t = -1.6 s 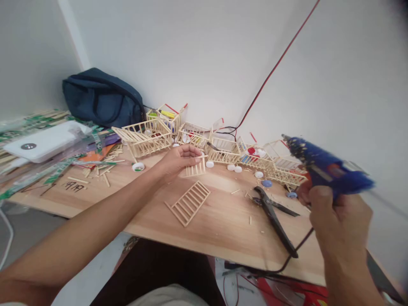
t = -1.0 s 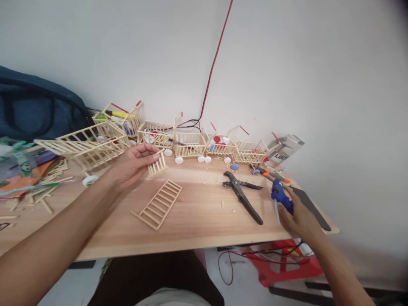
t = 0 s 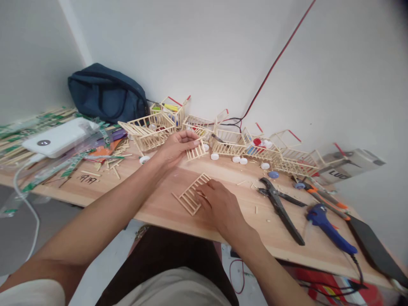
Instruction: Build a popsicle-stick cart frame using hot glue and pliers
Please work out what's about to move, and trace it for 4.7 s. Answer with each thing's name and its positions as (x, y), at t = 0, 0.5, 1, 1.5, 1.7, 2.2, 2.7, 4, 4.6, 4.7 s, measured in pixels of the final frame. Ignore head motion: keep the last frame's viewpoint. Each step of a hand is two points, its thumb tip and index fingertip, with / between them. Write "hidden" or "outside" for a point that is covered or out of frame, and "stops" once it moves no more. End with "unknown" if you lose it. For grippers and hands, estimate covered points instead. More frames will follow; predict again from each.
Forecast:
small wooden stick panel: (196, 150) (193, 149) (199, 150) (202, 150) (203, 151) (204, 151) (204, 150) (203, 152) (203, 153) (203, 156)
long ladder-shaped stick panel: (194, 194) (195, 195) (241, 179) (246, 175) (243, 176) (240, 176) (228, 179) (226, 181) (223, 180) (221, 180)
left hand: (203, 145)/(198, 140) (200, 142)/(196, 138) (206, 143)/(201, 139) (208, 144)/(206, 143) (208, 145)/(207, 144) (207, 147)/(209, 146) (207, 147)/(211, 146) (210, 149)/(212, 148) (208, 151)/(210, 151) (208, 153)/(210, 152)
right hand: (200, 195)/(196, 195) (199, 198)/(197, 194) (235, 180)/(234, 177) (246, 168)/(237, 173) (246, 168)/(237, 171) (244, 170)/(236, 174) (224, 185)/(226, 181) (221, 187)/(222, 183) (221, 185)/(220, 182) (220, 186)/(219, 182)

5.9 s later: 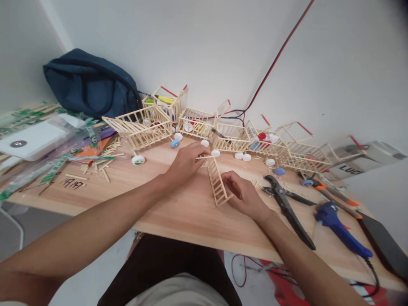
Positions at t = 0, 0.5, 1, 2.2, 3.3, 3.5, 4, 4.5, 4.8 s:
right hand: (222, 191)/(220, 185) (213, 167)/(212, 160) (215, 169)/(219, 177) (217, 167)/(220, 176) (216, 167)/(218, 176) (216, 167)/(218, 176) (217, 167)/(218, 176) (219, 167)/(219, 175) (221, 168)/(222, 174)

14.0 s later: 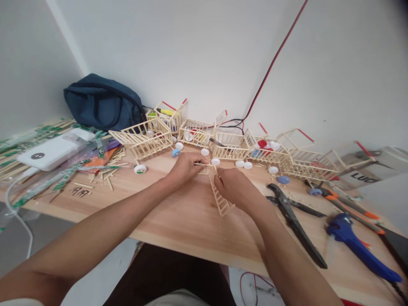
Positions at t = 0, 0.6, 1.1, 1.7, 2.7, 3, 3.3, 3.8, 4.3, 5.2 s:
left hand: (205, 166)/(208, 168) (205, 167)/(209, 167) (204, 167)/(209, 167) (204, 166)/(208, 168) (209, 166)/(213, 166) (209, 166)/(212, 165) (210, 167)/(212, 166) (210, 166)/(213, 165) (213, 167)/(215, 166) (214, 166)/(215, 166)

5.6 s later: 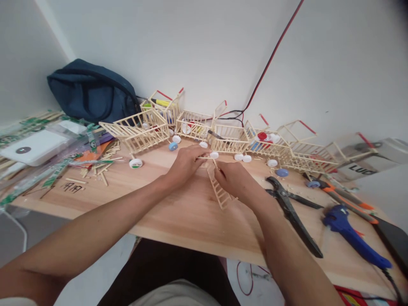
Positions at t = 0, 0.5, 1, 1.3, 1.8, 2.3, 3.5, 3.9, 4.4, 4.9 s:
left hand: (211, 159)/(213, 155) (209, 159)/(208, 160) stops

